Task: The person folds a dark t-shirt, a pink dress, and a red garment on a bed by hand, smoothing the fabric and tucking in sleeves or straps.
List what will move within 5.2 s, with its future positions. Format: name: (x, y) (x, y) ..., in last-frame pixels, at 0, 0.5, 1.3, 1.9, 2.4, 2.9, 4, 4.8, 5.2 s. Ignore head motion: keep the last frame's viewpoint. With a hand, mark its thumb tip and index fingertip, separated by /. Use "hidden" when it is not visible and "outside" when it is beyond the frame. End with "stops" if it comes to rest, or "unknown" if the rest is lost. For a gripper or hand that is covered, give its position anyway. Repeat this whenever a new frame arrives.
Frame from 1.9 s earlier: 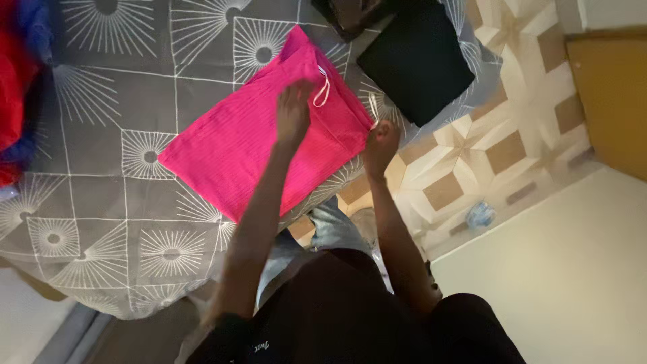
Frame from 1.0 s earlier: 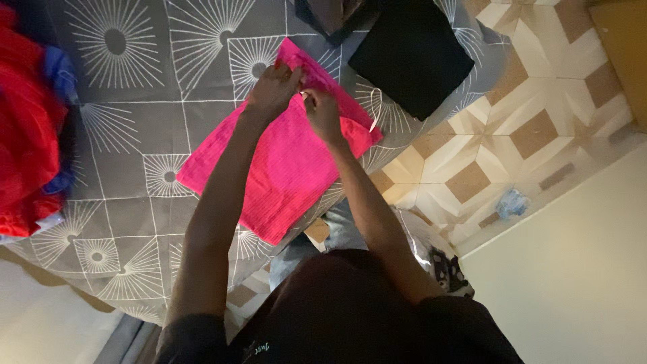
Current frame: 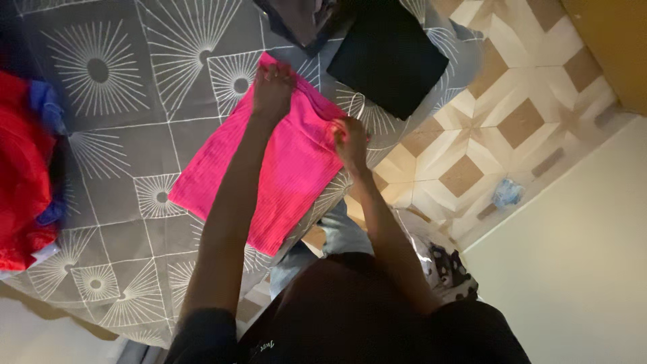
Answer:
pink ribbed dress: (268, 157) (262, 156) (261, 157) (264, 157) (269, 154) (275, 143) (270, 140) (260, 158) (273, 151)
left hand: (290, 87)/(290, 78) (332, 141)/(333, 130) (319, 126)/(318, 116) (264, 77)/(257, 64) (271, 70)/(261, 63) (289, 64)/(272, 42) (249, 160)/(230, 145) (231, 208)/(219, 206) (265, 217)/(264, 213)
right hand: (333, 125)/(336, 129) (346, 129)/(345, 130) (340, 159)/(352, 156) (338, 140)/(347, 136) (349, 142)/(356, 143) (314, 129)/(330, 108) (256, 149)/(251, 124) (259, 228)/(256, 205) (276, 236)/(279, 224)

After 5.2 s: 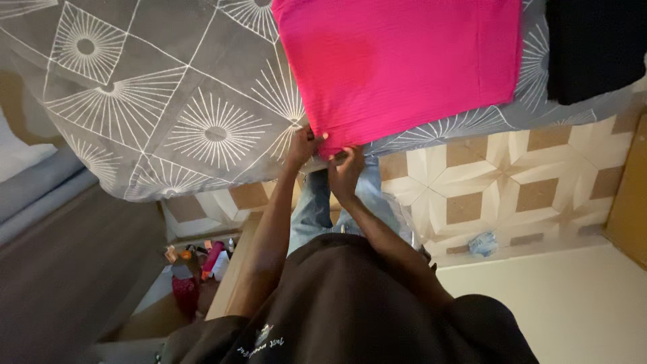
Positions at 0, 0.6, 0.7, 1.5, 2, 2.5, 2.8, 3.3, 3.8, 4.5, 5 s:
pink ribbed dress: (396, 63) (402, 64) (402, 63) (403, 64) (396, 69) (397, 65) (358, 72) (369, 74) (405, 47) (417, 34) (422, 39)
left hand: (324, 133)/(322, 130) (332, 142)/(330, 143) (330, 139)/(329, 142) (273, 26)/(276, 9) (269, 14)/(271, 9) (288, 29)/(286, 40) (243, 29)/(243, 41) (273, 5)/(273, 13) outside (399, 55)/(382, 28) outside
right hand: (327, 159)/(339, 148) (335, 153)/(338, 158) (335, 155)/(337, 162) (335, 155)/(335, 158) (330, 162)/(333, 163) (325, 155)/(320, 160) (300, 172)/(298, 175) (338, 167)/(334, 175) (430, 121)/(428, 125) (440, 82)/(444, 79) (375, 136)/(375, 102)

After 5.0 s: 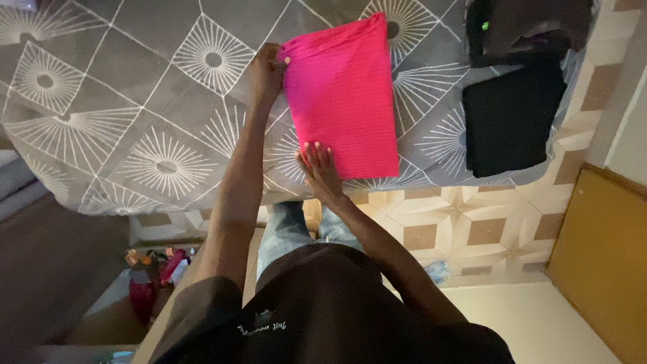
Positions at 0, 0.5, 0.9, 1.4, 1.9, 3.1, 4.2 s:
pink ribbed dress: (342, 101) (339, 97) (337, 95) (341, 98) (332, 100) (339, 126) (339, 85)
left hand: (282, 58)/(278, 46) (267, 47)/(271, 43) (258, 39)/(264, 33) (285, 49)/(280, 51) (271, 45)/(273, 51) (284, 183)/(285, 178) (300, 96)/(297, 98)
right hand: (302, 180)/(299, 152) (311, 174)/(304, 157) (303, 183)/(299, 158) (314, 82)/(322, 53) (326, 70)/(339, 40) (385, 167)/(386, 161) (384, 95)/(391, 108)

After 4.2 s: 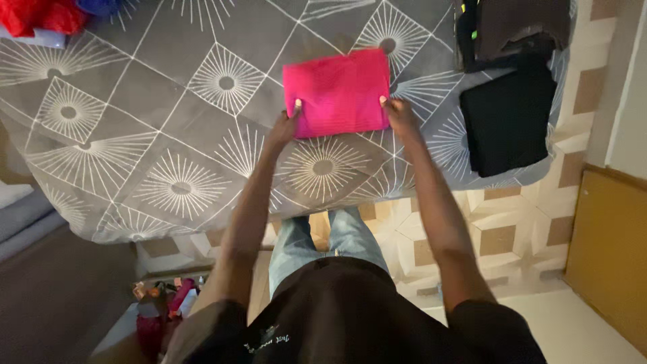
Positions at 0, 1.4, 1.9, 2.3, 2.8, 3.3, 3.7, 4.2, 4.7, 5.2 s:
pink ribbed dress: (338, 94) (330, 81) (331, 91) (334, 129) (354, 223) (492, 307) (599, 332) outside outside outside
left hand: (300, 106)/(297, 109) (279, 78)/(267, 66) (294, 95)/(294, 100) (287, 115)/(290, 117) (310, 153)/(312, 161) (456, 226)/(443, 230) (550, 250)/(530, 250) (630, 173)/(607, 179) outside outside
right hand: (382, 101)/(390, 113) (381, 68)/(389, 63) (364, 85)/(366, 87) (375, 123)/(378, 114) (397, 219)/(392, 207) (490, 292)/(482, 280) (579, 315)/(568, 299) outside outside outside

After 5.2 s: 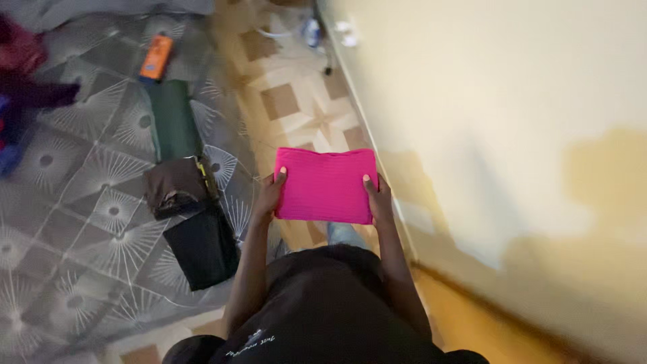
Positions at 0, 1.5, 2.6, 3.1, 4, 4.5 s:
pink ribbed dress: (326, 186) (188, 72) (170, 118) (99, 147) stops
left hand: (282, 170)/(292, 178) (176, 102)/(181, 99) (167, 145)/(171, 152) (172, 176)/(173, 172) (210, 276)/(211, 271) (145, 302)/(145, 296)
right hand: (365, 177)/(363, 172) (158, 35)/(163, 38) (144, 103)/(134, 99) (150, 134)/(152, 138) (197, 255)/(202, 257) (136, 288)/(141, 289)

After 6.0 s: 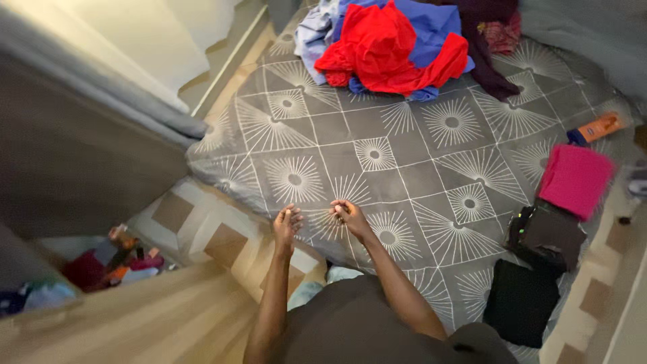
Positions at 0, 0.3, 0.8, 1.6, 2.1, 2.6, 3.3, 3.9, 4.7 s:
red garment: (386, 51) (386, 51) (386, 51) (386, 51) (383, 46) (343, 133) (339, 158) (341, 164) (337, 176)
left hand: (290, 209)/(294, 204) (295, 169)/(300, 168) (312, 154)/(316, 148) (313, 140)/(318, 141) (300, 142)/(306, 144) (316, 149)/(318, 149) (320, 186)/(327, 180) (306, 165)/(316, 157) (265, 131)/(279, 130)
right hand: (337, 208)/(333, 206) (332, 178)/(329, 176) (318, 151)/(318, 151) (334, 73)/(352, 66) (384, 68)/(395, 70) (320, 167)/(320, 168) (341, 220)/(348, 221) (380, 218)/(383, 200) (466, 251)/(464, 236)

